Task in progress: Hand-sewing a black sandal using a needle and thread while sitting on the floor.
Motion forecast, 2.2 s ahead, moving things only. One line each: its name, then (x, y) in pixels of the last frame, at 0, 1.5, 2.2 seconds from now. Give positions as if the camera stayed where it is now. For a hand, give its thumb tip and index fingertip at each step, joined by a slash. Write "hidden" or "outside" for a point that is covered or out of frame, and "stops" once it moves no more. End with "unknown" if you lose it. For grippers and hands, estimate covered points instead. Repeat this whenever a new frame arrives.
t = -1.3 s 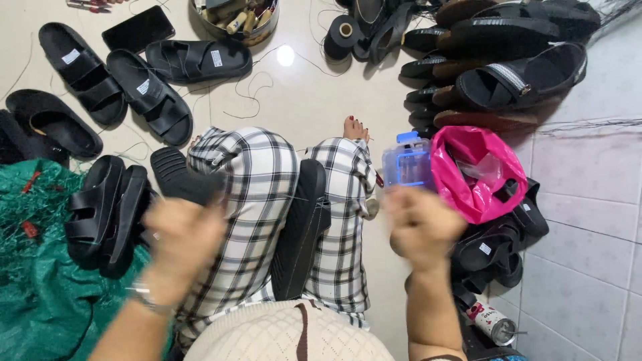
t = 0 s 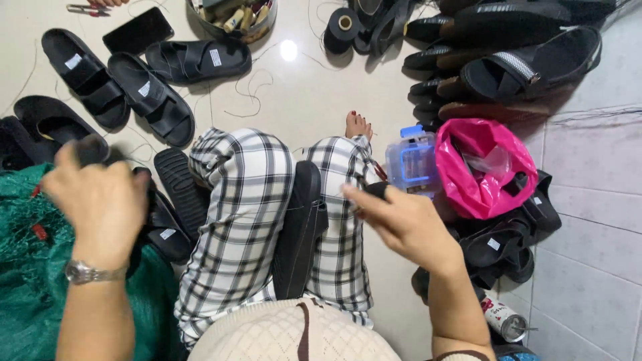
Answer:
left hand: (161, 182)/(128, 187) (309, 230)/(299, 185) (300, 232)/(304, 219)
right hand: (370, 214)/(350, 186) (350, 205)/(334, 192) (344, 202)/(346, 205)

